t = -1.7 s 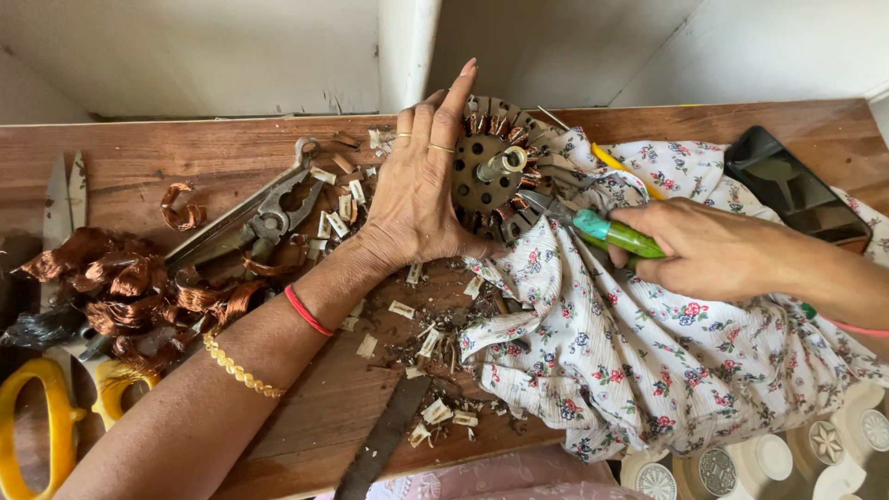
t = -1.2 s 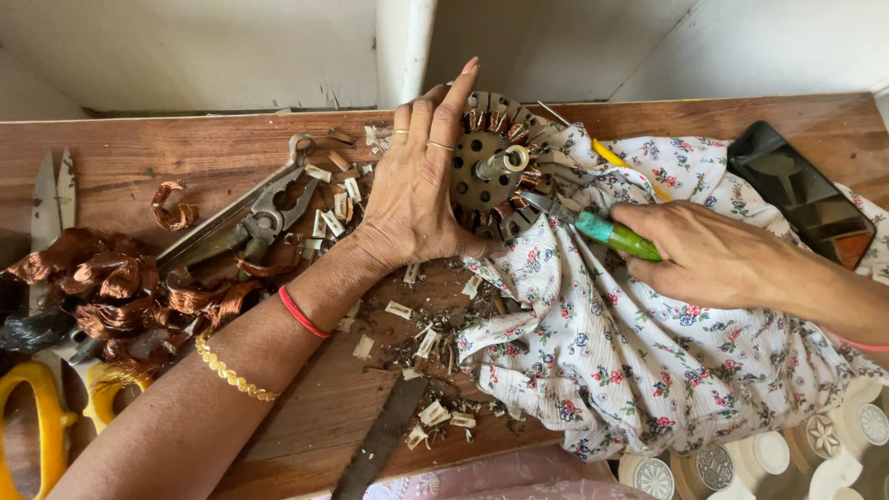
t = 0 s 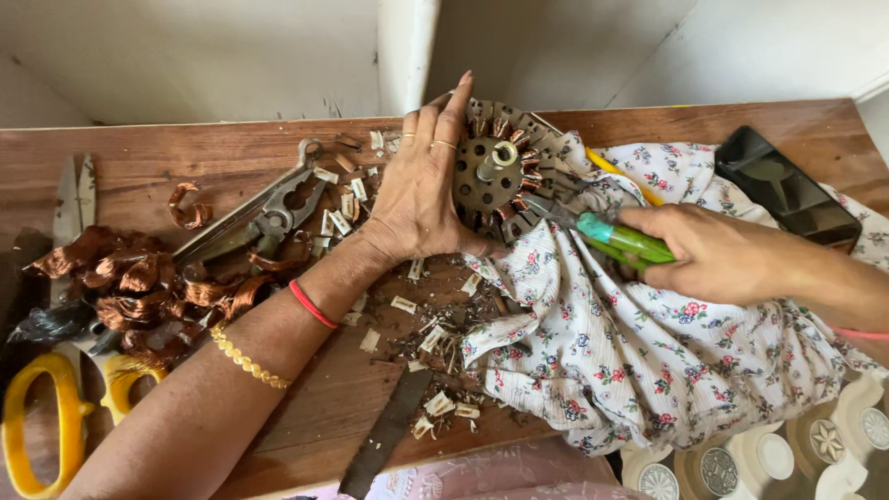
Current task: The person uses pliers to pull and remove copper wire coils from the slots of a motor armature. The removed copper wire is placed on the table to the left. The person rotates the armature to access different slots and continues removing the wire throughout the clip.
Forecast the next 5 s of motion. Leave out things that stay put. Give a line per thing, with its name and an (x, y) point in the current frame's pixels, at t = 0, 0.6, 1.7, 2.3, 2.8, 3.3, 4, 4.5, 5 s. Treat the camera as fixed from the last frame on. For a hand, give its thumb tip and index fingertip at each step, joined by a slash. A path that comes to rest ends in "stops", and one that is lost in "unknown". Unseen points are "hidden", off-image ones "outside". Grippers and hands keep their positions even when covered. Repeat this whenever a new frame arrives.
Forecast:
round motor armature with copper coils: (495, 172) (494, 174) (490, 171) (495, 172) (489, 162) (503, 157) (502, 157) (500, 172) (501, 166)
green-handled cutting pliers: (600, 232) (595, 236) (591, 222) (595, 215) (631, 214) (609, 132) (596, 135) (596, 140) (596, 142)
white floral cloth: (658, 325) (658, 325) (658, 325) (658, 325) (658, 325) (647, 310) (635, 306) (634, 322) (636, 322)
left hand: (498, 252)/(457, 73) (503, 250)/(473, 77) (502, 245)/(478, 75) (507, 252)/(470, 74) (508, 239)/(431, 74) (496, 198)/outside (537, 197)/(527, 61) (485, 259)/(503, 80) (488, 239)/(496, 92)
right hand: (640, 281)/(636, 255) (637, 285)/(642, 267) (589, 270)/(624, 252) (608, 248)/(630, 265) (641, 255)/(669, 257) (609, 152)/(584, 156) (602, 156)/(577, 167) (603, 160)/(573, 169) (595, 177)/(575, 174)

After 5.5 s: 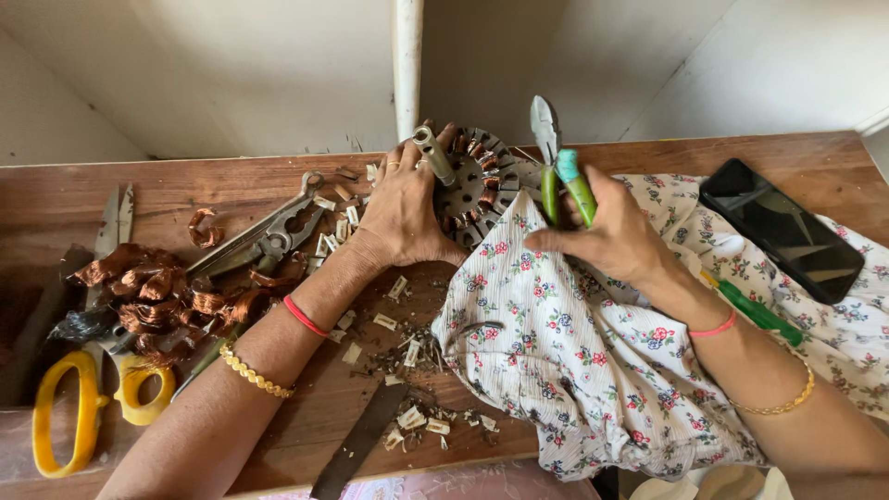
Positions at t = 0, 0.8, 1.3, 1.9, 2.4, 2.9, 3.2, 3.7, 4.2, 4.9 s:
green-handled cutting pliers: (558, 171) (596, 166) (538, 205) (556, 195) (561, 175) (554, 179) (554, 179) (554, 180) (543, 187) (545, 186)
left hand: (465, 268)/(442, 128) (473, 269)/(440, 121) (476, 251)/(428, 94) (476, 251)/(425, 96) (466, 275)/(436, 97) (466, 279)/(437, 106) (468, 277)/(440, 104) (472, 273)/(446, 107) (469, 276)/(441, 108) (470, 274)/(453, 116)
right hand: (529, 243)/(553, 208) (551, 250)/(576, 188) (523, 257)/(522, 246) (534, 243)/(531, 225) (546, 215)/(545, 203) (540, 218)/(539, 206) (540, 219)/(539, 206) (541, 220)/(539, 210) (538, 239)/(528, 195) (536, 232)/(529, 195)

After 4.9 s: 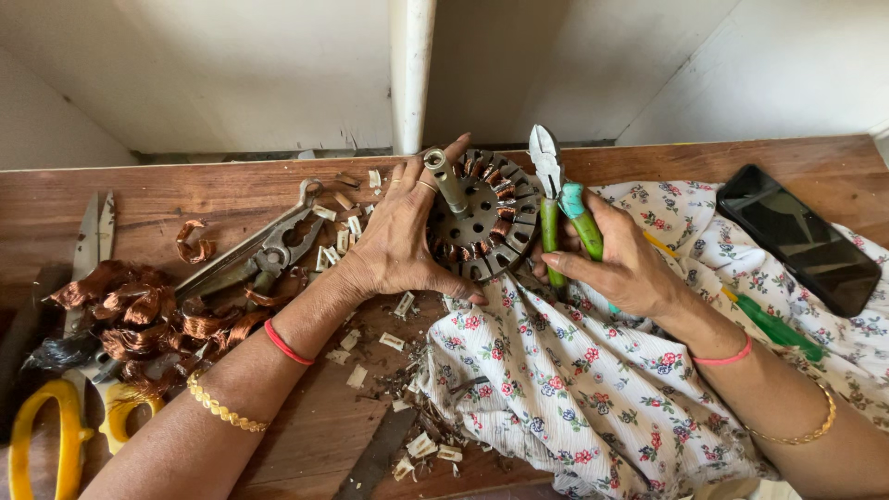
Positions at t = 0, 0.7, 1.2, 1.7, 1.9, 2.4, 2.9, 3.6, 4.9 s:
green-handled cutting pliers: (561, 207) (556, 208) (555, 213) (648, 244) (647, 237) (638, 248) (612, 261) (594, 234) (600, 264)
right hand: (550, 257)/(544, 215) (546, 268)/(546, 214) (551, 271)/(549, 216) (587, 240)/(615, 206) (578, 236)/(609, 199) (582, 249)/(605, 211) (557, 259)/(575, 222) (550, 246)/(554, 213) (553, 272)/(557, 234)

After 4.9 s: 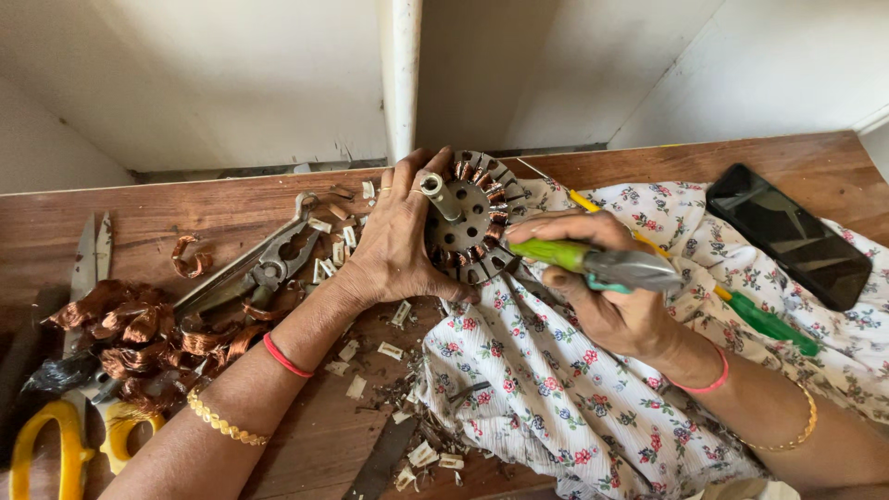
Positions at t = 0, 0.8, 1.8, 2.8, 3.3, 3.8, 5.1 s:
green-handled cutting pliers: (590, 264) (579, 276) (562, 270) (563, 268) (583, 255) (600, 302) (618, 251)
left hand: (467, 298)/(441, 145) (467, 297)/(441, 143) (467, 296)/(441, 143) (480, 305)/(455, 140) (465, 289)/(463, 156) (464, 285)/(459, 157) (458, 286)/(454, 152)
right hand: (546, 274)/(548, 237) (537, 276)/(538, 239) (530, 278)/(536, 239) (524, 275)/(522, 240) (530, 260)/(525, 235) (522, 298)/(526, 252) (548, 254)/(539, 229)

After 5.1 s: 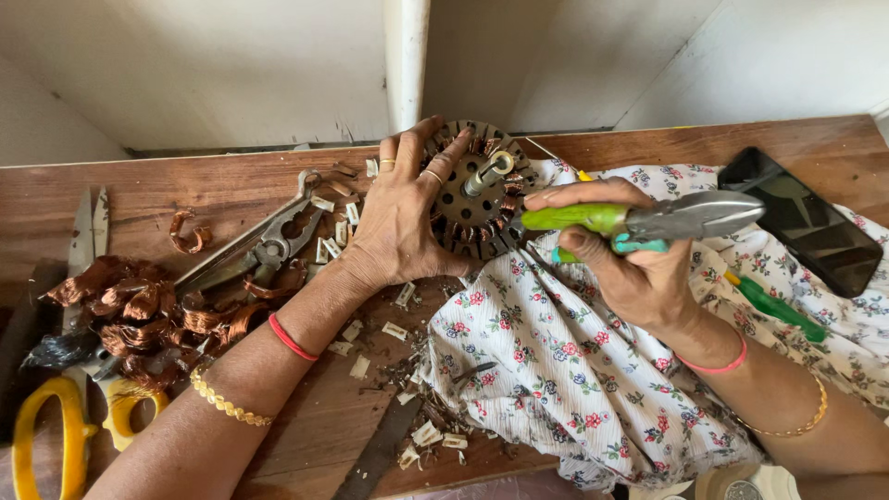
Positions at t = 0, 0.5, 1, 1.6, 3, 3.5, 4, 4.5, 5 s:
green-handled cutting pliers: (631, 226) (580, 215) (587, 227) (588, 211) (596, 160) (584, 175) (579, 173) (576, 203) (583, 239)
left hand: (464, 266)/(462, 127) (469, 265)/(463, 126) (470, 263)/(463, 126) (470, 260)/(461, 123) (336, 131)/(358, 59) (492, 270)/(445, 91) (495, 265)/(444, 114) (488, 260)/(450, 116) (489, 268)/(457, 117)
right hand: (558, 230)/(549, 205) (536, 233)/(528, 215) (544, 237)/(539, 214) (544, 225)/(535, 207) (574, 204)/(581, 174) (569, 213)/(580, 194) (576, 220)/(581, 196) (601, 262)/(566, 239) (629, 283)/(592, 277)

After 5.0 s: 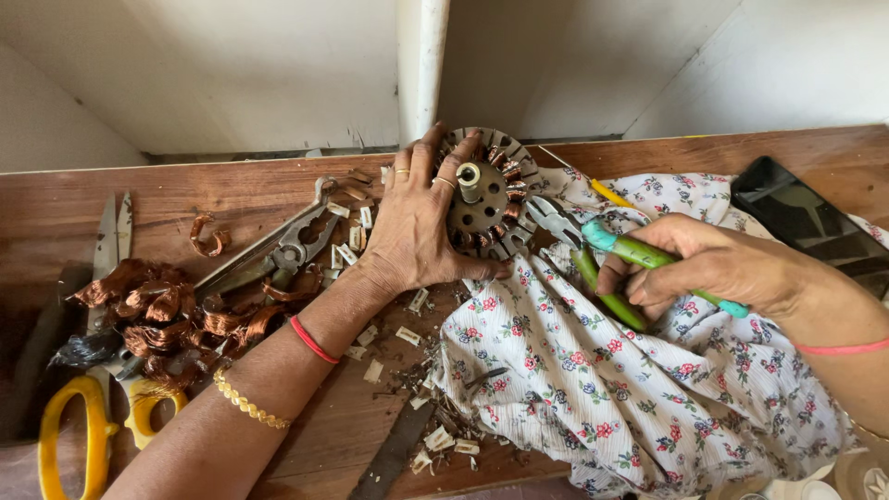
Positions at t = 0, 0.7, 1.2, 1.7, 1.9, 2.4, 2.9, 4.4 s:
green-handled cutting pliers: (597, 250) (601, 240) (601, 249) (598, 246) (606, 237) (609, 244) (600, 223) (606, 245)
right hand: (644, 295)/(606, 288) (643, 272)/(626, 279) (626, 296)/(629, 295) (624, 303)/(598, 284) (653, 296)/(622, 261) (664, 295)/(641, 261) (651, 262)/(637, 250) (599, 283)/(645, 292)

